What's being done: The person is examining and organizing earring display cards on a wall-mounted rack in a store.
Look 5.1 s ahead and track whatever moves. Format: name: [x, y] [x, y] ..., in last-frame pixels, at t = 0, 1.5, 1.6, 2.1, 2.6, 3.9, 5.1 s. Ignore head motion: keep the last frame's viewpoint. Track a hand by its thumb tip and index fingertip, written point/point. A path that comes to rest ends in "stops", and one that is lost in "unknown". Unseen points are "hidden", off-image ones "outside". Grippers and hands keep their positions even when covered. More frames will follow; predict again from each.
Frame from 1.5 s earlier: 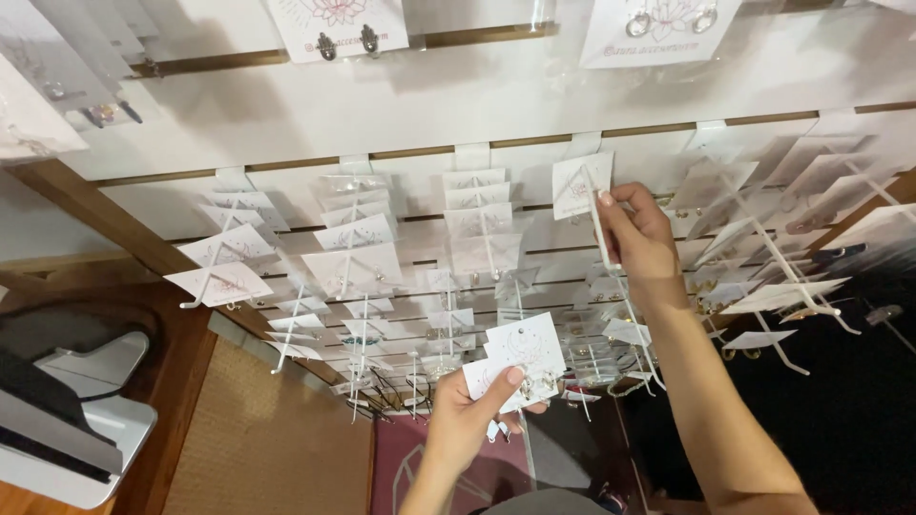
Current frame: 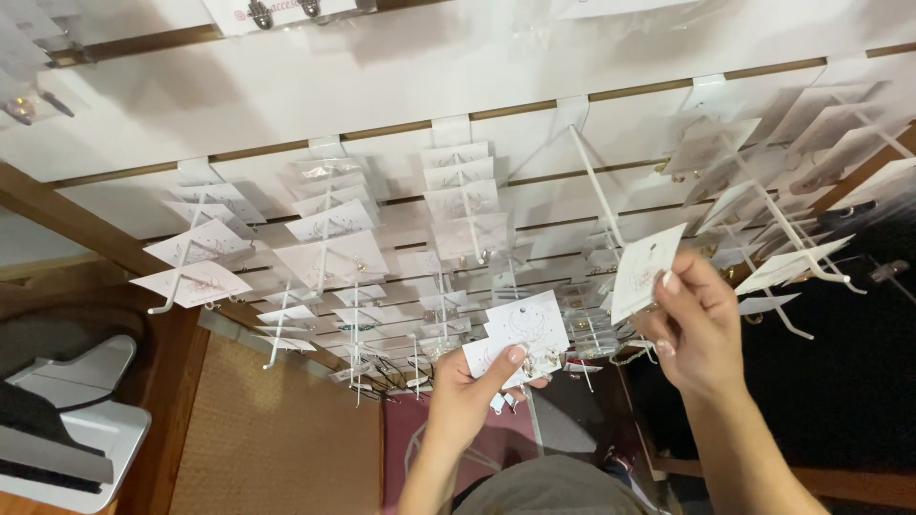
white earring card: [644, 273] [599, 207] [588, 182] [572, 149] stops
white earring card: [527, 326] [521, 316] [521, 315] [535, 307] [583, 289] [632, 270] [585, 168]
white earring card: [482, 359] [479, 348] [480, 348] [493, 343] [529, 331] [508, 335] [484, 342]
left hand: [523, 352]/[536, 351] [515, 344]/[524, 346] [517, 342]/[528, 338] [531, 333]/[540, 330] [563, 315]/[579, 320] [530, 316]/[544, 326] [510, 324]/[526, 329]
right hand: [664, 280]/[650, 285] [630, 211]/[628, 227] [616, 187]/[615, 201] [577, 248]/[576, 244] [597, 262]/[605, 283] [654, 247]/[665, 269] [620, 184]/[615, 178]

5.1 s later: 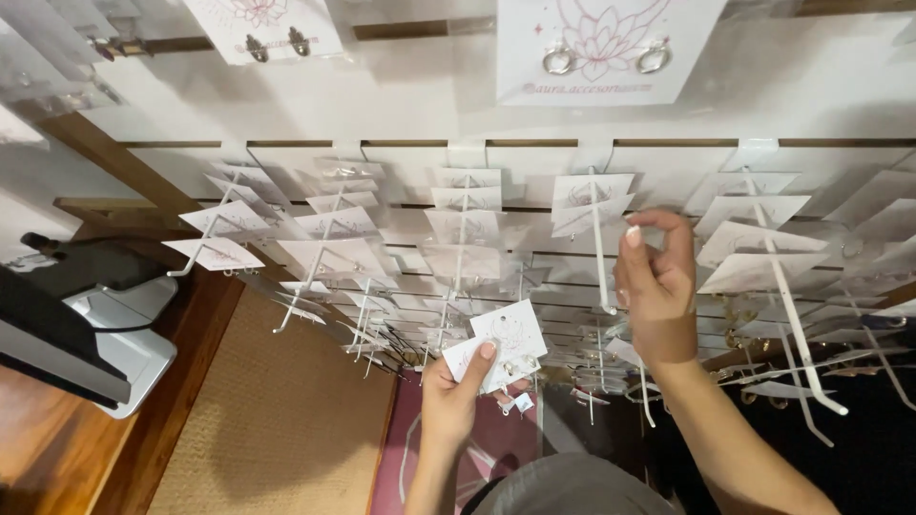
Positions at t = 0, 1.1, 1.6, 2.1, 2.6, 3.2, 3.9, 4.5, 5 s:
white earring card: [508, 335] [617, 322] [614, 328] [588, 249] [605, 243] stops
white earring card: hidden [482, 378] [470, 383] [464, 385] [469, 379] [602, 349] [589, 281] [589, 273] [589, 273]
white earring card: [465, 360] hidden hidden hidden hidden [471, 375] [475, 372] [494, 375] [623, 334]
left hand: [493, 349]/[511, 357] [486, 376]/[499, 379] [476, 380]/[492, 382] [471, 381]/[486, 387] [484, 373]/[500, 368] [483, 366]/[504, 365] [487, 364]/[507, 366] [504, 386]/[517, 371] [495, 381]/[511, 378]
right hand: [631, 236]/[631, 227] [652, 304]/[663, 308] [638, 290]/[650, 303] [619, 244]/[628, 246] [507, 371]/[514, 351] [669, 339]/[685, 345] [635, 275]/[651, 272] [546, 358]/[536, 334] [677, 324]/[671, 320]

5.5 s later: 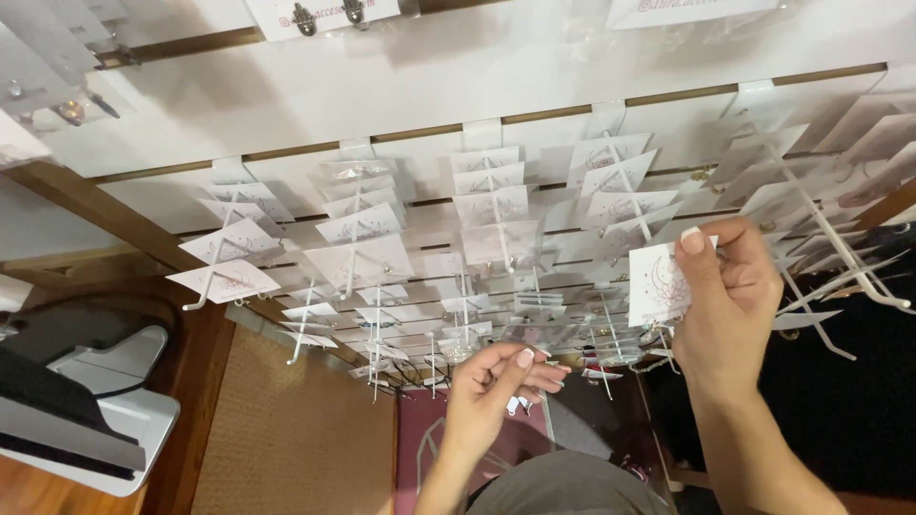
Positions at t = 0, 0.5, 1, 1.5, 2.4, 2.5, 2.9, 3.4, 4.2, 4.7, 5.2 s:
white earring card: [630, 205] [630, 205] [630, 205] [630, 205] [630, 205] [630, 205] [630, 205] [623, 205] [627, 208] [618, 189] [617, 184]
white earring card: [664, 282] [664, 284] [641, 270] [635, 258] [645, 259] stops
right hand: [692, 232]/[693, 253] [689, 232]/[689, 250] [681, 231]/[677, 244] [686, 239]/[681, 237] [652, 180]/[648, 167] [642, 191]/[643, 175] [642, 171]/[639, 172] [666, 209]/[650, 206] [644, 244]/[644, 223] [652, 211]/[647, 195] [640, 267]/[630, 255]

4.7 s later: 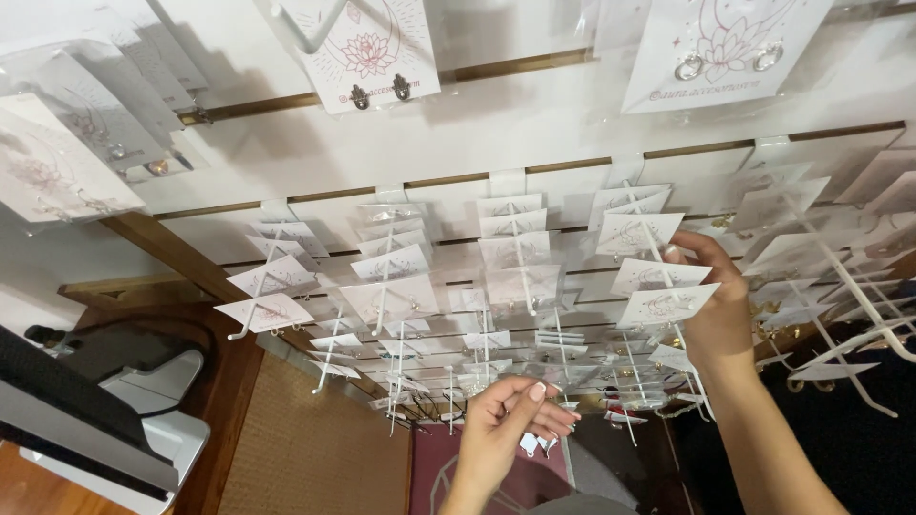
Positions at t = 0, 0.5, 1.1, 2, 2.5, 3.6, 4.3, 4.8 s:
white earring card: [660, 276] [658, 278] [660, 278] [645, 253] stops
white earring card: [667, 305] [667, 305] [669, 305] [664, 303] [655, 283] [642, 285] stops
white earring card: hidden hidden hidden hidden hidden [823, 308] [838, 360] [899, 385]
left hand: [541, 388]/[557, 395] [543, 389]/[561, 394] [540, 389]/[557, 395] [534, 390]/[553, 395] [546, 394]/[563, 398] [670, 377]/[683, 388] [817, 393]/[798, 364] [910, 395]/[897, 391]
right hand: [673, 254]/[668, 238] [662, 309]/[652, 296] [685, 310]/[674, 286] [760, 284]/[703, 280] [667, 302]/[675, 305] outside/[890, 297] [884, 335]/[879, 358] outside/[910, 295]

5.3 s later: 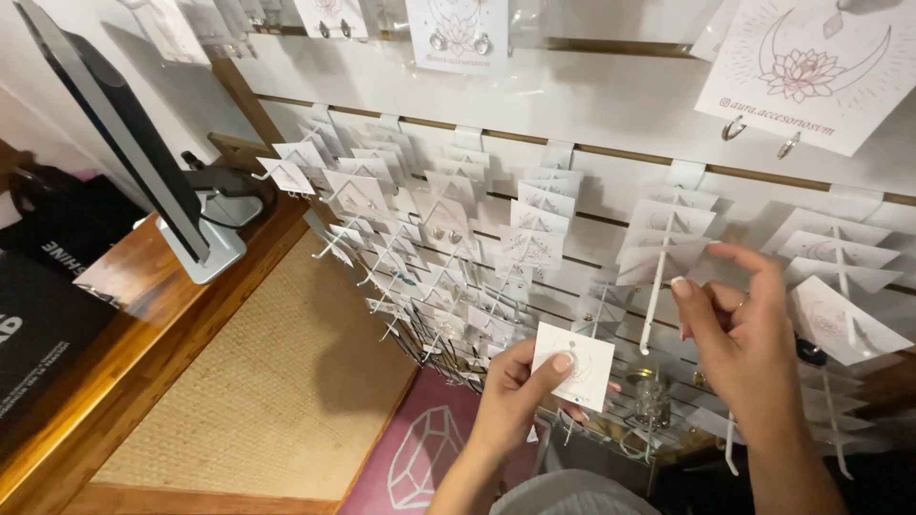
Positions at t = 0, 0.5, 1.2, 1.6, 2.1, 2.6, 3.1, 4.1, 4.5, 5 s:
white earring card: [571, 366] [558, 359] [532, 326] [543, 335] [530, 357] [523, 361] [520, 357] [514, 346] [502, 347] [507, 350]
white card with hoop earrings: [660, 260] [652, 261] [642, 321] [629, 376] [582, 362] [576, 357] [573, 357] [563, 343] [546, 339] hidden
white card with gold earrings: [663, 239] [663, 239] [663, 239] [663, 239] [663, 239] [663, 239] [645, 261] [622, 359] [605, 393] [552, 335]
left hand: [569, 359]/[594, 355] [554, 346]/[566, 350] [531, 317]/[532, 319] [539, 326]/[540, 310] [540, 350]/[557, 323] [562, 369]/[576, 365] [554, 361]/[561, 355] [542, 341]/[549, 355] [527, 340]/[538, 354] [543, 347]/[546, 355]
right hand: [684, 286]/[711, 255] [680, 278]/[686, 282] [681, 329]/[676, 340] [670, 384]/[664, 396] [616, 367]/[618, 377] [673, 294]/[708, 279] [666, 291]/[655, 296] [651, 392]/[656, 405] [636, 413]/[643, 430] [581, 352]/[587, 378]

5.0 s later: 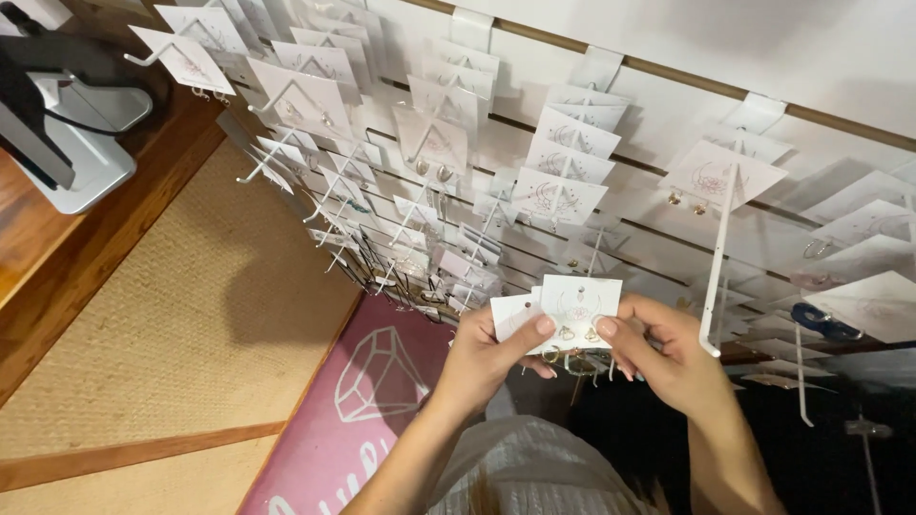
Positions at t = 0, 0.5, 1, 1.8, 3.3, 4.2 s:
white earring card: [512, 318] [501, 315] [494, 304] [492, 313] [487, 359] [463, 342]
white card with gold earrings: [580, 310] [568, 310] [564, 307] [563, 324] [540, 401] [508, 378]
white earring card: [723, 176] [723, 176] [712, 192] [698, 285] [569, 346] [528, 323]
left hand: [559, 318]/[559, 324] [540, 317]/[549, 317] [534, 311]/[543, 308] [532, 323]/[543, 321] [525, 369]/[545, 357] [505, 353]/[517, 343]
right hand: [601, 323]/[603, 350] [738, 213]/[748, 197] [744, 207]/[729, 214] [728, 319]/[706, 317] [603, 360]/[601, 383] [747, 179]/[726, 193]

